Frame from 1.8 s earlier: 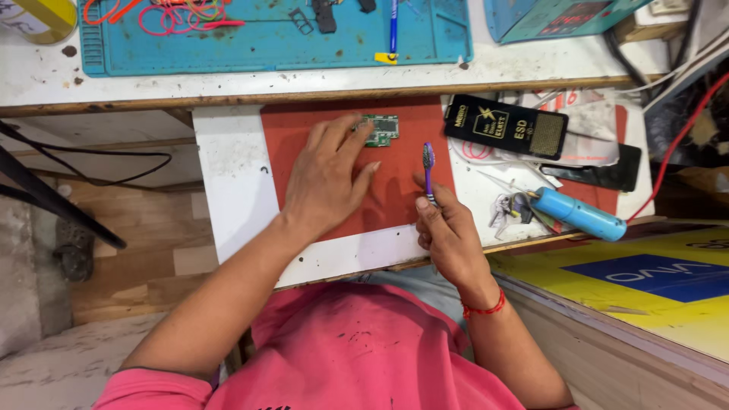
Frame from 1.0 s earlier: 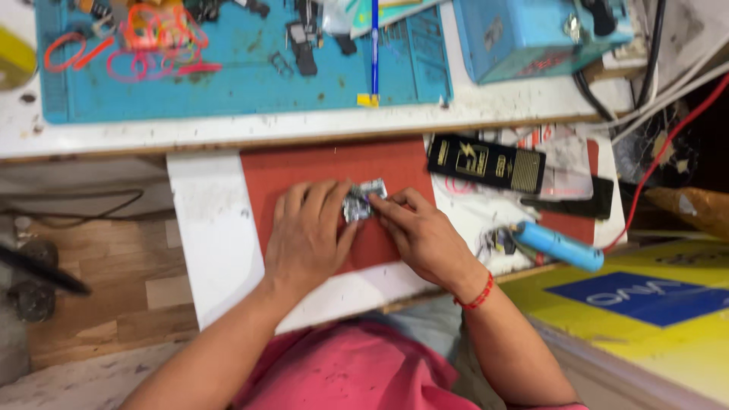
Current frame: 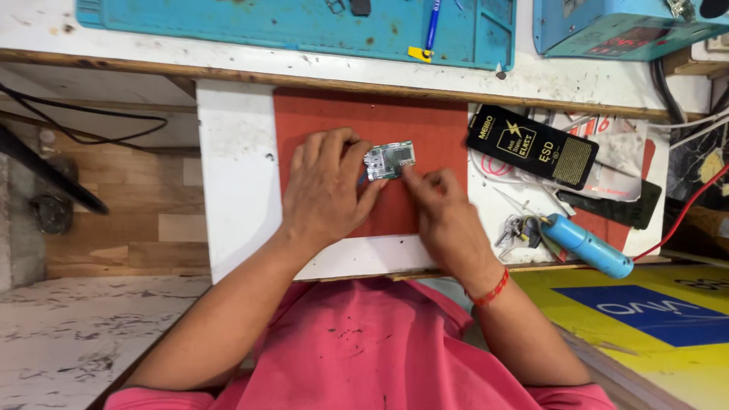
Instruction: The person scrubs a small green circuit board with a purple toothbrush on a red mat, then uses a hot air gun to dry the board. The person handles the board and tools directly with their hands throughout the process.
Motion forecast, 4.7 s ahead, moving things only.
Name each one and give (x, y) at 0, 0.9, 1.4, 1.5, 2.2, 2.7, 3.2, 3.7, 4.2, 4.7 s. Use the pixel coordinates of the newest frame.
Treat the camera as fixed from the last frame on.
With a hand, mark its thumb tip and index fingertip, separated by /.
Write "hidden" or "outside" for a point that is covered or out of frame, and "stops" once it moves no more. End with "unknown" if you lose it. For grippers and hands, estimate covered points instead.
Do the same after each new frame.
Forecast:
purple toothbrush: (417, 182) (393, 193) (392, 192) (428, 162) (417, 163) (422, 190) (412, 189) (403, 187) (404, 180) (411, 171)
right hand: (424, 199)/(410, 164) (419, 208)/(389, 174) (423, 206)/(394, 171) (430, 198)/(411, 161) (425, 202)/(403, 163) (438, 223)/(415, 177) (428, 210)/(406, 174) (428, 201)/(401, 159) (420, 194)/(399, 156) (437, 191)/(411, 147)

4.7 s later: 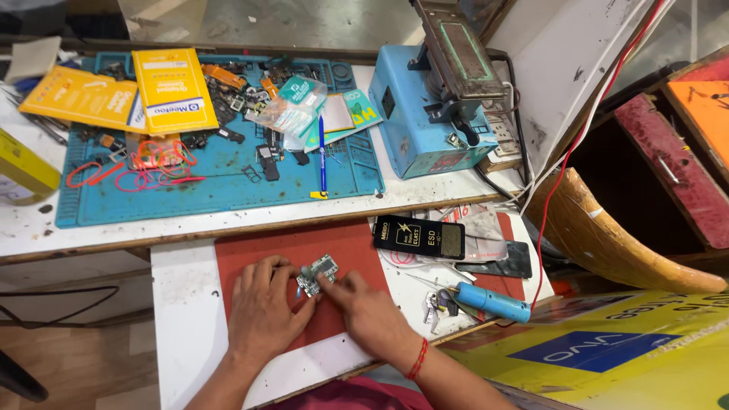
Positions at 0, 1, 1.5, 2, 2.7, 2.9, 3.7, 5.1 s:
purple toothbrush: (329, 287) (319, 297) (318, 307) (319, 285) (355, 305) (345, 298) (320, 300) (313, 315)
small green circuit board: (317, 274) (308, 276) (304, 287) (298, 282) (304, 316) (304, 316) (306, 285) (302, 290)
left hand: (316, 300)/(295, 273) (302, 300)/(285, 268) (296, 316)/(289, 280) (298, 308)/(284, 276) outside/(323, 382) (322, 404)/(304, 357) (303, 313)/(288, 275) (293, 315)/(277, 287)
right hand: (352, 299)/(326, 268) (334, 307)/(311, 279) (329, 318)/(308, 295) (331, 305)/(308, 282) (369, 322)/(342, 299) (357, 326)/(339, 301) (337, 313)/(311, 282) (335, 326)/(306, 296)

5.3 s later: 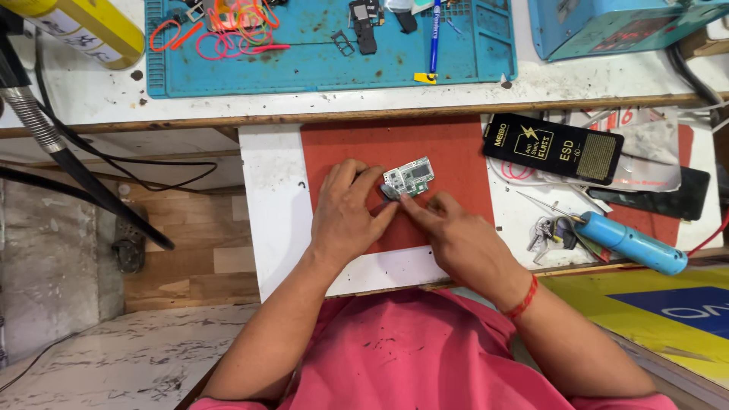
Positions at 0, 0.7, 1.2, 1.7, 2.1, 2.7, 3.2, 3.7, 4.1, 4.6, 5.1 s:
purple toothbrush: (415, 210) (419, 207) (382, 206) (371, 219) (388, 226) (369, 198) (372, 195) (385, 213) (348, 202) (361, 200) (384, 218)
left hand: (398, 203)/(380, 171) (397, 203)/(381, 173) (384, 200)/(393, 199) (370, 248)/(373, 210) (378, 257)/(379, 215) (362, 239)/(366, 200) (364, 232)/(368, 192) (372, 240)/(377, 203) (350, 238)/(356, 203) (359, 240)/(363, 201) (360, 240)/(371, 200)
right hand: (443, 217)/(411, 187) (434, 223)/(413, 192) (405, 223)/(409, 180) (425, 195)/(409, 163) (414, 189)/(417, 157) (423, 193)/(413, 169) (424, 187)/(424, 168) stops

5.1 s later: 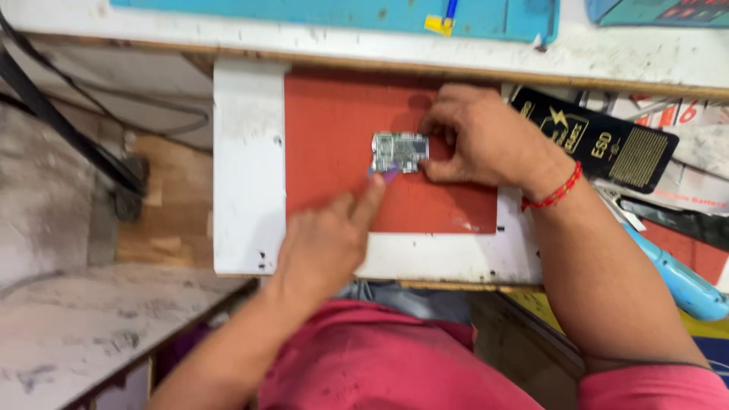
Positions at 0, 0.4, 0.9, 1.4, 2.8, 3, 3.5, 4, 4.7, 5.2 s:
purple toothbrush: (377, 186) (365, 173) (381, 192) (377, 186) (377, 168) (376, 160) (371, 154) (377, 170) stops
small green circuit board: (400, 153) (402, 150) (399, 150) (398, 148) (406, 143) stops
left hand: (345, 206)/(364, 162) (347, 206)/(359, 165) (343, 217)/(366, 170) (350, 224)/(369, 177) (349, 203)/(368, 158) (353, 195)/(372, 152) (348, 192)/(365, 150) (351, 206)/(372, 161) (347, 204)/(370, 159) (344, 203)/(364, 156)
right hand: (429, 159)/(430, 129) (429, 160)/(429, 131) (428, 156)/(427, 125) (426, 162)/(426, 135) (439, 153)/(435, 123) (438, 148)/(437, 118) (435, 156)/(429, 120) (432, 162)/(431, 123) (439, 145)/(434, 115) (436, 143)/(432, 117)

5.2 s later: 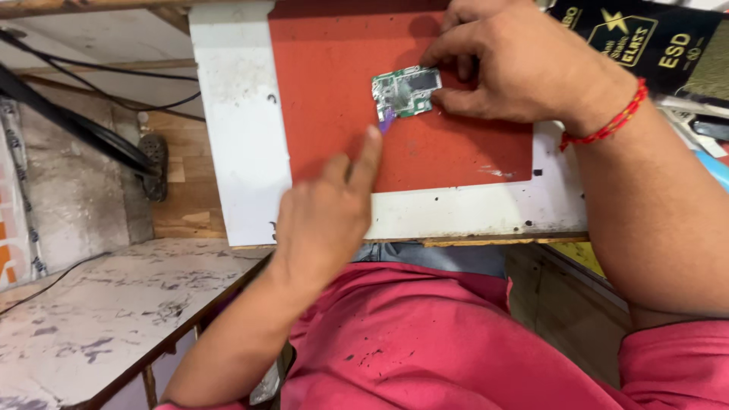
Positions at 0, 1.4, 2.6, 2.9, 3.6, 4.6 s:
purple toothbrush: (376, 134) (343, 107) (367, 121) (367, 120) (352, 126) (366, 129)
left hand: (347, 176)/(361, 121) (334, 156)/(341, 108) (355, 178)/(369, 122) (355, 176)/(367, 121) (346, 186)/(354, 128) (348, 175)/(357, 121)

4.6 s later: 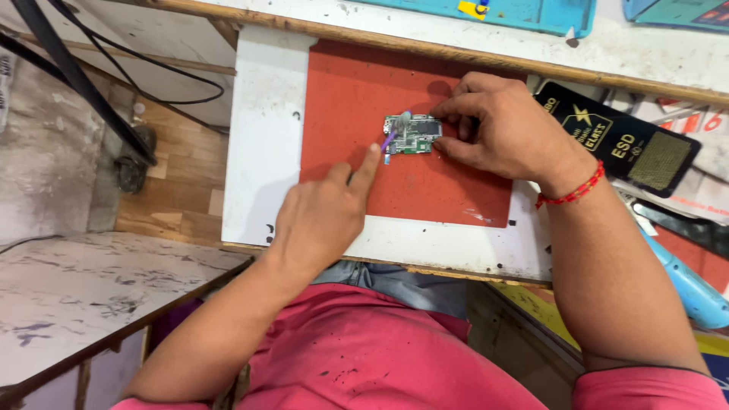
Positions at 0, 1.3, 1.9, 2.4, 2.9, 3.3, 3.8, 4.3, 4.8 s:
purple toothbrush: (377, 153) (381, 152) (375, 156) (385, 160) (386, 165) (377, 155) (379, 156) (391, 171) (385, 159)
right hand: (440, 145)/(436, 119) (439, 135)/(436, 109) (440, 134)/(433, 106) (439, 130)/(434, 103) (442, 137)/(438, 111) stops

